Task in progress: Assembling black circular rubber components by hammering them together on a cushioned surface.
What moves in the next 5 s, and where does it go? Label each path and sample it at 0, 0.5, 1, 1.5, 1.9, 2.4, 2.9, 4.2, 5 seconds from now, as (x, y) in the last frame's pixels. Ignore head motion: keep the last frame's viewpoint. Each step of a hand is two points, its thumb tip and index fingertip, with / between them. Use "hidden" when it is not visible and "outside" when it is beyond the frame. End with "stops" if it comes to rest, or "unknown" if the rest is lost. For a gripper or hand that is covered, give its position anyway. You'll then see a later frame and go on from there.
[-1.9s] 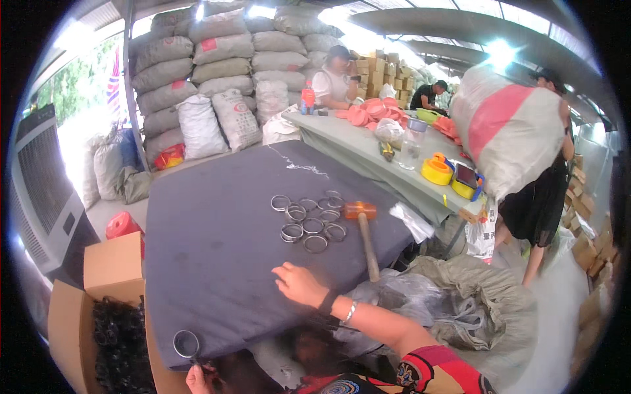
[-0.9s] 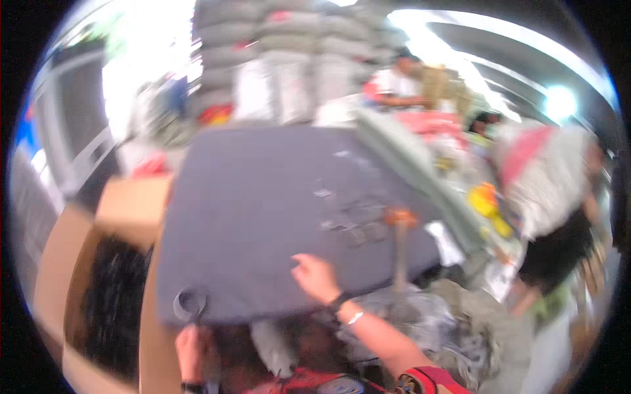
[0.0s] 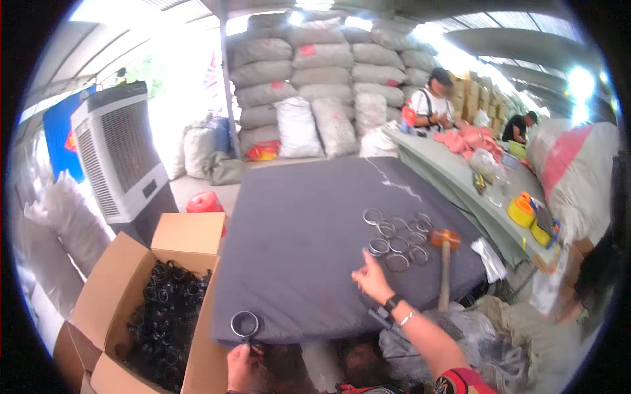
right hand: (354, 275)/(365, 248) (344, 281)/(344, 262) (350, 281)/(347, 261) (344, 286)/(345, 267) (341, 287)/(343, 267) (338, 286)/(340, 266) (343, 286)/(346, 266) stops

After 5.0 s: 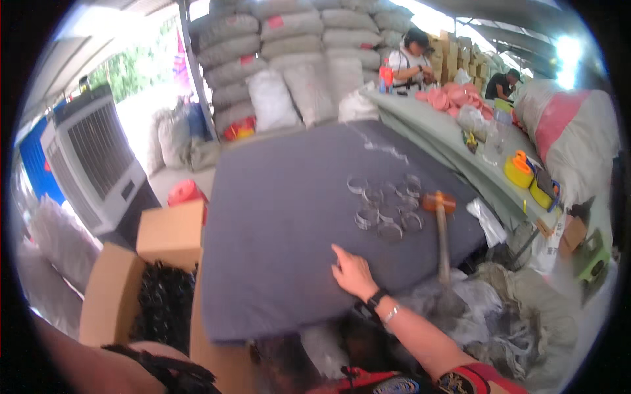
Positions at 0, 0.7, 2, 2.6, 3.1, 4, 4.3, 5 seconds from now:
left hand: (87, 246)/(40, 172) (113, 269)/(109, 261) (165, 293)/(149, 289) (188, 316)/(180, 307) (141, 334)/(138, 337) (166, 350)/(168, 351) (179, 361)/(178, 366) (190, 356)/(185, 356)
right hand: (334, 265)/(334, 245) (352, 264)/(347, 243) (217, 305)/(210, 287) (217, 301)/(211, 287) (218, 297)/(213, 286) (213, 293)/(212, 283) stops

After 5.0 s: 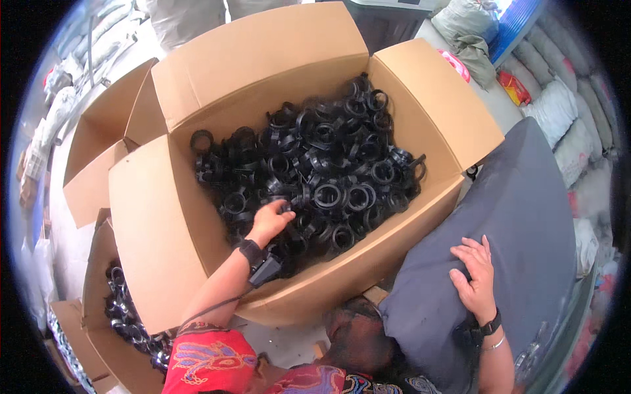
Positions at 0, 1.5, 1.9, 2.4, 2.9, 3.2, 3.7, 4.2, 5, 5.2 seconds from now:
bunch of black rubber rings: (327, 200) (318, 203) (318, 205) (316, 203) (308, 185) (286, 159) (329, 107) (592, 190) (549, 278) (544, 279)
left hand: (294, 215)/(286, 202) (305, 215)/(290, 212) (311, 223)/(290, 214) (318, 222)/(303, 209) (306, 209)/(289, 188) (282, 197)/(277, 171) (296, 154)/(295, 108) (547, 196)/(550, 135) (552, 275)/(551, 242) (555, 265)/(550, 236)
right hand: (451, 272)/(455, 253) (342, 201)/(354, 181) (335, 202)/(339, 187) (330, 211)/(328, 187) (323, 204)/(323, 178) (311, 189)/(311, 150) (357, 164)/(360, 109) (567, 231)/(579, 186) (551, 283)/(558, 275) (554, 278)/(556, 276)

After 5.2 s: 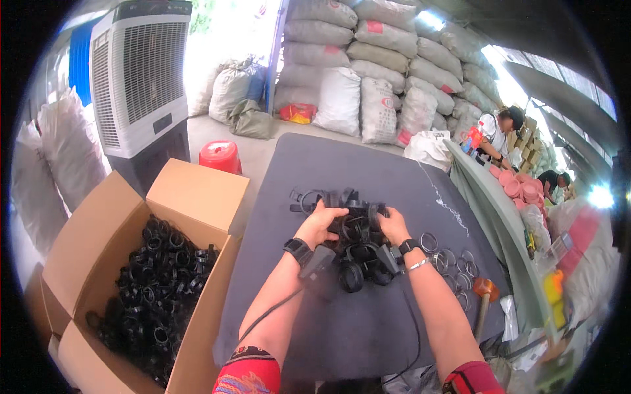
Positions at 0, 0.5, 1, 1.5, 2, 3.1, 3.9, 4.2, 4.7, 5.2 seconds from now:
bunch of black rubber rings: (355, 229) (342, 237) (353, 236) (376, 222) (358, 205) stops
bunch of black rubber rings: hidden hidden hidden hidden (198, 340) (193, 343) (177, 336) (156, 316) (117, 268) (301, 207)
left hand: (347, 212)/(332, 199) (329, 218)/(323, 211) (200, 262)/(203, 256) (131, 323)/(133, 325) (193, 361)/(174, 349) (201, 361)/(193, 354) (188, 352)/(185, 347) (170, 338)/(166, 330) (131, 290)/(126, 278) (292, 235)/(296, 210)
right hand: (376, 214)/(382, 209) (336, 213)/(340, 196) (308, 246)/(313, 224) (336, 229)/(338, 206) (197, 284)/(190, 271) (205, 334)/(192, 319) (188, 337)/(175, 316) (169, 320)/(157, 297) (145, 286)/(135, 244) (331, 243)/(335, 175)

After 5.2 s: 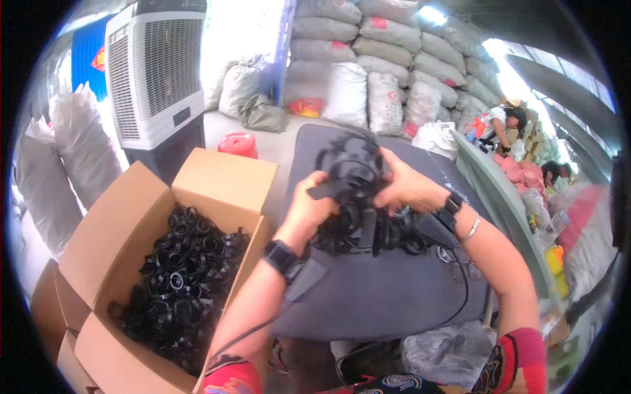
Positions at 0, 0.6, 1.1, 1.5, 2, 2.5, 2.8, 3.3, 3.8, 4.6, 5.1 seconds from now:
bunch of black rubber rings: (351, 175) (396, 210) (393, 224) (397, 227) (388, 227) (398, 224) (403, 236) stops
left hand: (335, 204)/(339, 183) (385, 212)/(375, 197) (365, 219)/(361, 212) (345, 225)/(341, 217) (366, 237)/(342, 221) (387, 237)/(367, 224) (357, 295)/(352, 282) (367, 320)/(363, 303) (342, 339)/(345, 330) (263, 375)/(257, 368) outside
right hand: (375, 204)/(372, 152) (409, 220)/(413, 194) (408, 220)/(416, 194) (421, 212)/(421, 203) (385, 348)/(376, 330) (359, 348)/(361, 338) (345, 348)/(349, 348) (343, 352)/(349, 345) (367, 352)/(364, 348) (354, 367)/(357, 353) (370, 356)/(371, 343)

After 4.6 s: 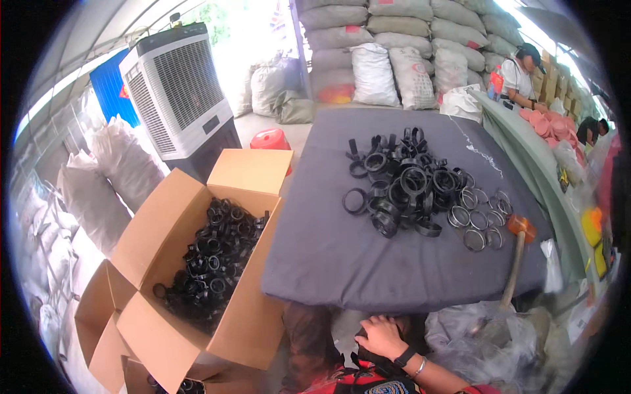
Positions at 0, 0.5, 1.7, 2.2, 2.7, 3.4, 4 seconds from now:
left hand: (274, 341)/(271, 334) outside/(268, 387) outside (233, 298)/(235, 292) (285, 355)/(282, 350) (252, 339)/(249, 337) (255, 390)/(249, 388)
right hand: (359, 340)/(365, 326) (375, 330)/(379, 315) (374, 324)/(373, 311) (355, 340)/(353, 324) (324, 382)/(322, 381) (314, 380)/(305, 373) (258, 381)/(264, 388)

